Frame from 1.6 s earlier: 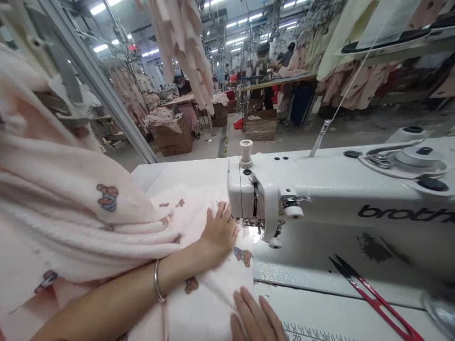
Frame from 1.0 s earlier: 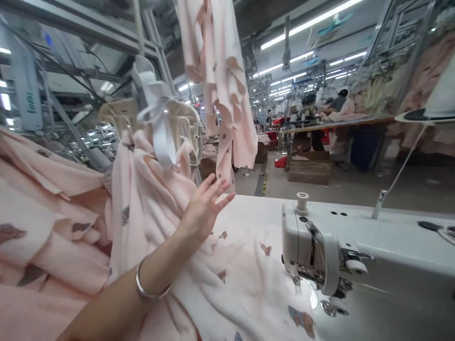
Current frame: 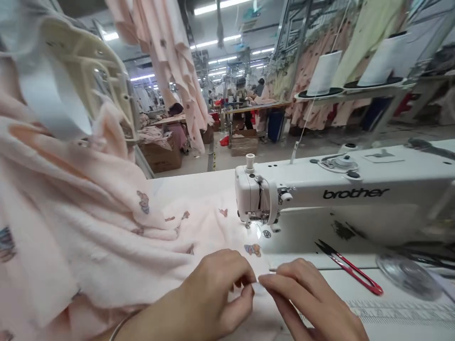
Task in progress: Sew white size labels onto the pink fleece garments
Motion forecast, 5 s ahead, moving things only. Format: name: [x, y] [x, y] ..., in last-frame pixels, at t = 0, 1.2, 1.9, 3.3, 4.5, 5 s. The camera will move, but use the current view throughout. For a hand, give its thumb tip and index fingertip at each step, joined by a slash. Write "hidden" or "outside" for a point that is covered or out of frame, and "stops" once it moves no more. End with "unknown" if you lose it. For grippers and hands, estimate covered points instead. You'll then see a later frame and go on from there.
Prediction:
pink fleece garment with bear print: [135, 251] [153, 251] [159, 252] [164, 251] stops
small white size label: [257, 282] [245, 248] [253, 247] stops
left hand: [249, 291]/[254, 290] [242, 242]/[241, 246] [251, 239]/[247, 245] [248, 242]/[246, 246] [249, 282]/[256, 255] [249, 283]/[257, 256]
right hand: [277, 294]/[265, 283] [270, 314]/[259, 294] [265, 280]/[265, 250] [266, 280]/[262, 254] [265, 278]/[261, 253] [269, 272]/[263, 252]

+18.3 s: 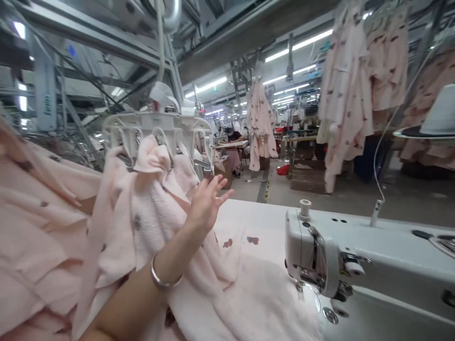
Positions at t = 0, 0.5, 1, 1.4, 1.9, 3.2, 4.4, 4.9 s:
pink fleece garment with bear print: [196, 270] [196, 270] [196, 270] [196, 270] [197, 263] [208, 275] [206, 272] [207, 271]
small white size label: hidden [216, 169] outside outside [286, 297] [305, 325] stops
left hand: [217, 180]/[217, 179] [216, 171]/[221, 168] outside [286, 340]/[277, 340] [282, 295]/[279, 299] [299, 317]/[295, 323] outside/[308, 336] outside/[309, 337]

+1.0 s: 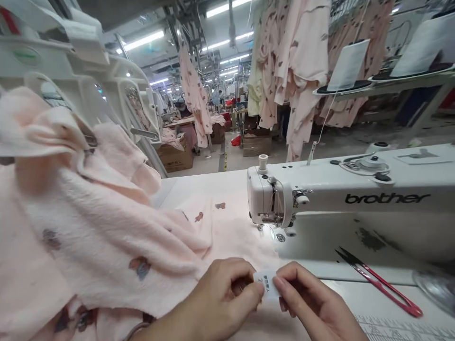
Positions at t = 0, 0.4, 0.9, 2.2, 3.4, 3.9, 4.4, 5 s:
pink fleece garment with bear print: [146, 246] [146, 246] [165, 249] [181, 255] [178, 253] [180, 251] [178, 240] [181, 239]
small white size label: [266, 283] [263, 282] [255, 239] [268, 251] [269, 252] [269, 252] [262, 236] [262, 236]
left hand: [267, 288]/[263, 300] [260, 273]/[253, 276] [252, 239]/[250, 244] [263, 248]/[261, 253] [252, 276]/[271, 258] [249, 279]/[271, 258] [242, 262]/[260, 246] [242, 258]/[260, 242]
right hand: [277, 272]/[280, 295] [271, 276]/[277, 298] [286, 296]/[282, 281] [282, 280]/[274, 256] [284, 279]/[275, 259] [285, 274]/[276, 256] [282, 242]/[271, 238] [286, 257]/[265, 240]

